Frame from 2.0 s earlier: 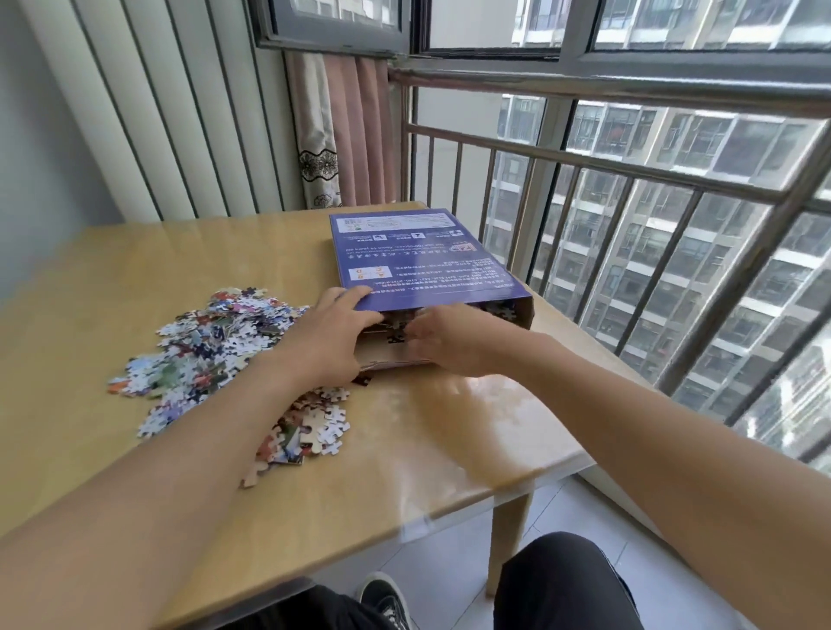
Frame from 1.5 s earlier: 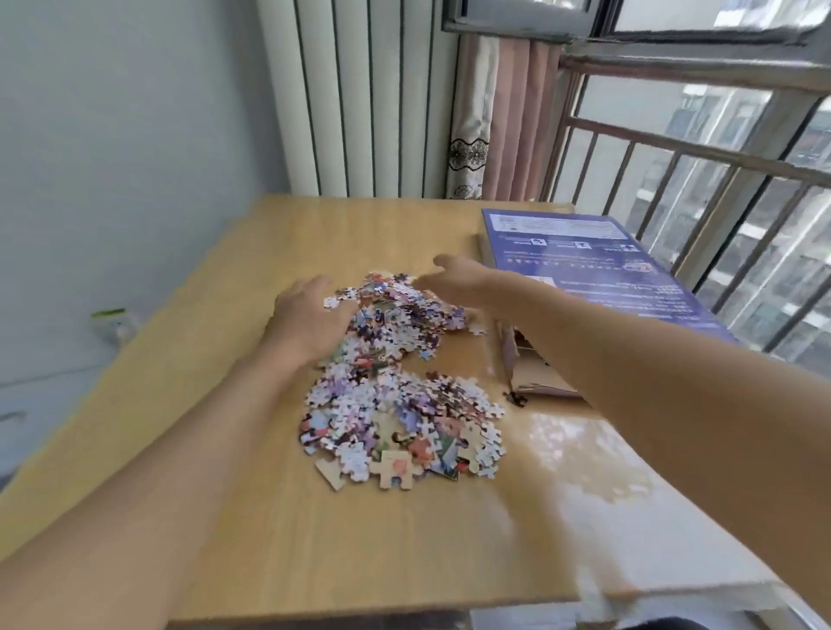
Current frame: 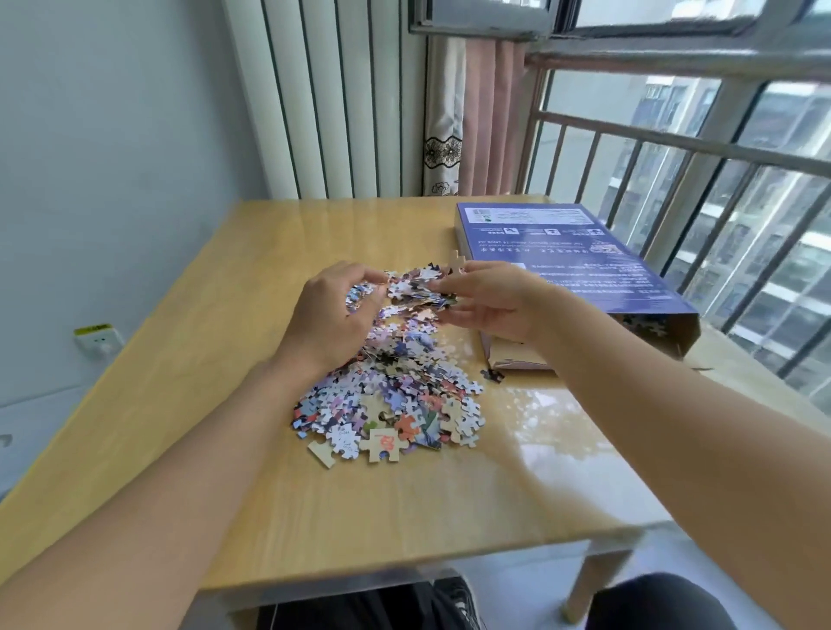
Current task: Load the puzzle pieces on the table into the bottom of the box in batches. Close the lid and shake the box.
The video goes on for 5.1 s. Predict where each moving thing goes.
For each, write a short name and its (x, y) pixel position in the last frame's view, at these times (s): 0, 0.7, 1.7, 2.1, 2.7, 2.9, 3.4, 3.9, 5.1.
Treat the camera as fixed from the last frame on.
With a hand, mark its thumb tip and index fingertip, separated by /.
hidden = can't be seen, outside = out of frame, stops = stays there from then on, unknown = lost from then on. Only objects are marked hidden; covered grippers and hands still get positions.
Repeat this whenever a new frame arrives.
purple jigsaw puzzle box: (565, 269) (565, 269) (565, 269) (565, 269) (565, 269) (562, 270) (565, 180) (569, 156) (547, 264)
pile of jigsaw puzzle pieces: (390, 383) (423, 353) (423, 353) (423, 353) (423, 353) (423, 353) (423, 353) (423, 353) (391, 351)
left hand: (380, 286)/(387, 281) (565, 375)/(547, 349) (583, 364)/(543, 370) (550, 344)/(543, 355) (587, 346)/(552, 360) (549, 367)/(535, 354) (531, 140)/(517, 151) (557, 44)/(543, 53) (416, 371)/(413, 335)
right hand: (429, 291)/(440, 280) (590, 335)/(600, 325) (591, 360)/(589, 372) (611, 353)/(606, 361) (608, 381)/(594, 348) (653, 366)/(650, 366) (723, 138)/(727, 146) (757, 42)/(759, 49) (412, 382)/(432, 338)

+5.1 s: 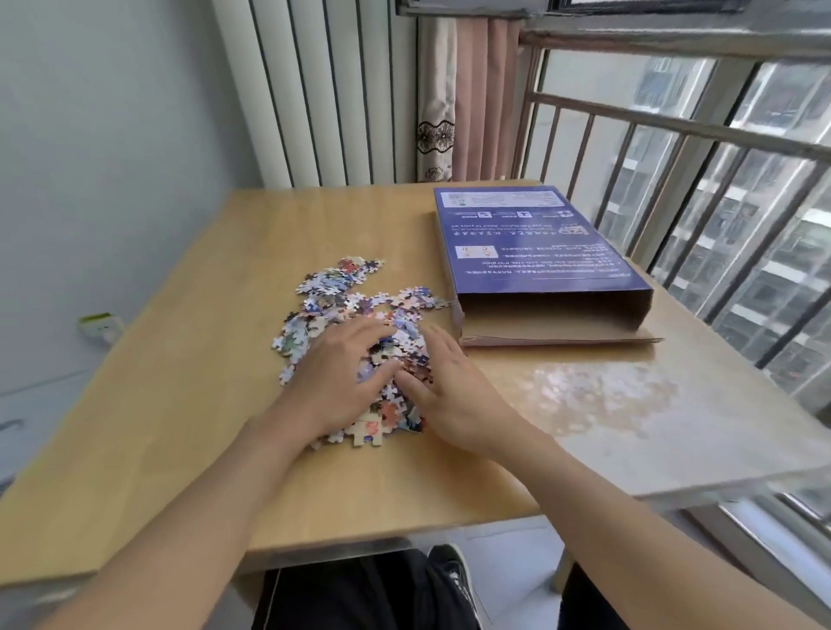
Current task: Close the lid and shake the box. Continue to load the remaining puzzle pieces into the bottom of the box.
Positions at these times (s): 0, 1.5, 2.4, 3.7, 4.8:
pile of jigsaw puzzle pieces: (364, 344) (341, 319) (414, 327) stops
left hand: (400, 359)/(398, 325) (369, 315)/(362, 279) (445, 272)/(438, 265) (483, 322)/(492, 316) (484, 328)/(518, 318)
right hand: (394, 370)/(416, 328) (348, 336)/(377, 288) (499, 301)/(502, 302) (500, 355)/(495, 315) (523, 386)/(527, 365)

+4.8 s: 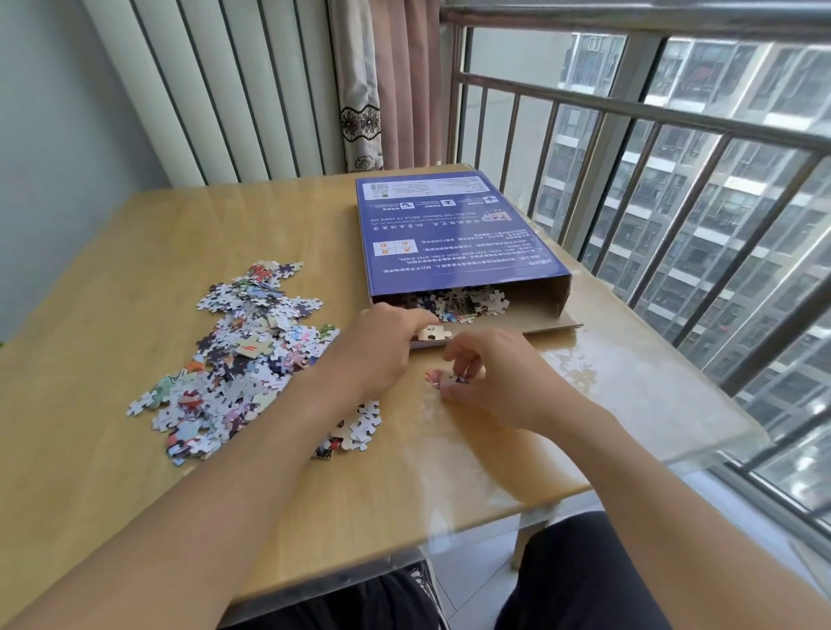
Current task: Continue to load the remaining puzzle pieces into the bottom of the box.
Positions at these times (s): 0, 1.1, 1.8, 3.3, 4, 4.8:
pile of jigsaw puzzle pieces: (253, 364) (217, 373) (157, 390) (250, 427) stops
left hand: (401, 331)/(436, 316) (206, 312)/(201, 294) (204, 309)/(227, 297) (361, 294)/(344, 288) (422, 343)/(416, 285) (422, 345)/(407, 312)
right hand: (442, 390)/(445, 367) (254, 283)/(272, 254) (230, 380)/(219, 319) (400, 303)/(398, 304) (476, 276)/(472, 273) (484, 340)/(505, 350)

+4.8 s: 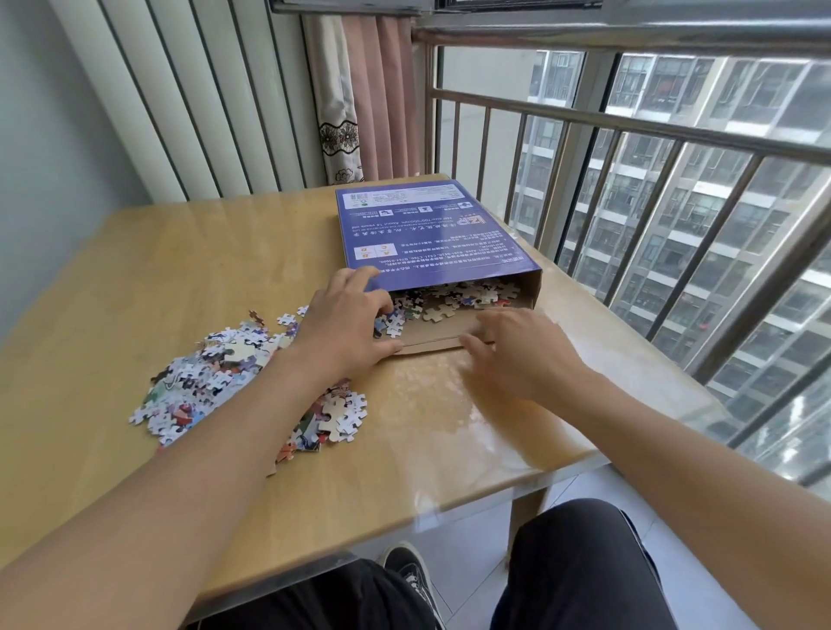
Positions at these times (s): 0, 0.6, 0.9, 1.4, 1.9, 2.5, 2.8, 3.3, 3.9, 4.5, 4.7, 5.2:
pile of jigsaw puzzle pieces: (240, 387) (240, 387) (240, 387) (182, 417) (157, 416) (198, 410) (234, 394) stops
left hand: (405, 341)/(390, 311) (384, 341)/(381, 315) (364, 344)/(349, 299) (237, 460)/(228, 343) (251, 403)/(234, 362) (257, 339)/(254, 310) (291, 335)/(290, 297) (359, 313)/(357, 269) (415, 330)/(421, 306) (431, 328)/(407, 347) (407, 327)/(412, 333) (392, 341)/(406, 332)
right hand: (463, 334)/(484, 343) (371, 356)/(365, 333) (381, 344)/(389, 318) (286, 452)/(331, 376) (242, 418)/(274, 351) (270, 358)/(285, 344) (268, 309)/(267, 327) (366, 311)/(351, 311) (462, 314)/(453, 304) (454, 323)/(472, 324) (443, 368)/(445, 351) (428, 365)/(451, 357)

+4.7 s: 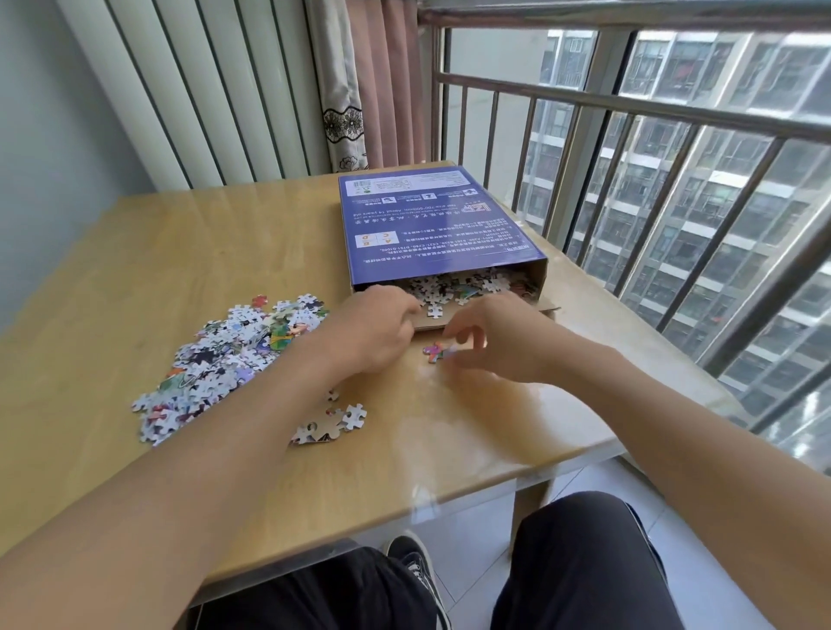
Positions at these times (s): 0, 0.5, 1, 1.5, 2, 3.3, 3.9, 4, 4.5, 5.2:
pile of jigsaw puzzle pieces: (231, 364) (231, 364) (231, 364) (173, 396) (197, 390) (240, 352) stops
pink and blue puzzle pieces: (438, 351) (434, 341) (433, 313) hidden hidden hidden hidden hidden hidden hidden
left hand: (408, 316)/(413, 322) (392, 330)/(407, 322) (354, 327)/(371, 320) (220, 463)/(202, 354) (253, 366)/(235, 328) (429, 310)/(421, 279) (403, 337)/(397, 330) (410, 346)/(402, 331) (421, 352)/(414, 333) (416, 324)/(388, 345)
right hand: (444, 358)/(447, 340) (428, 355)/(452, 347) (418, 315)/(420, 315) (272, 439)/(292, 362) (262, 369)/(288, 344) (478, 266)/(474, 271) (486, 299)/(489, 258) (488, 300)/(476, 260) (431, 334)/(423, 311) (458, 335)/(477, 339)

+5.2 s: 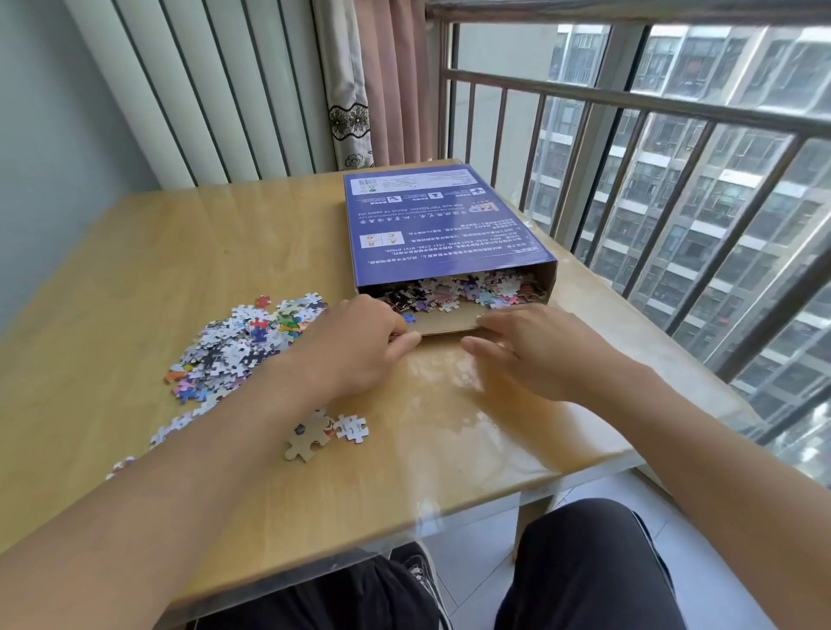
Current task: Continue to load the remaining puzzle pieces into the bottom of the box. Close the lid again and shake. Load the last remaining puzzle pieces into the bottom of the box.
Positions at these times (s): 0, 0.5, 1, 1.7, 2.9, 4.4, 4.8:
purple jigsaw puzzle box: (440, 235) (440, 235) (440, 222) (424, 127) (436, 241) stops
pile of jigsaw puzzle pieces: (243, 353) (243, 353) (243, 353) (243, 353) (256, 391) (231, 374) (232, 376)
left hand: (421, 327)/(393, 349) (451, 357)/(425, 331) (384, 281)/(378, 288) (335, 47)/(326, 52) (326, 327)/(334, 303) (235, 347)/(226, 305) (220, 316)/(223, 309)
right hand: (465, 340)/(485, 343) (490, 317)/(500, 301) (535, 286)/(520, 298) (574, 48)/(547, 52) (340, 467)/(366, 350) (243, 349)/(250, 324) (255, 307)/(258, 313)

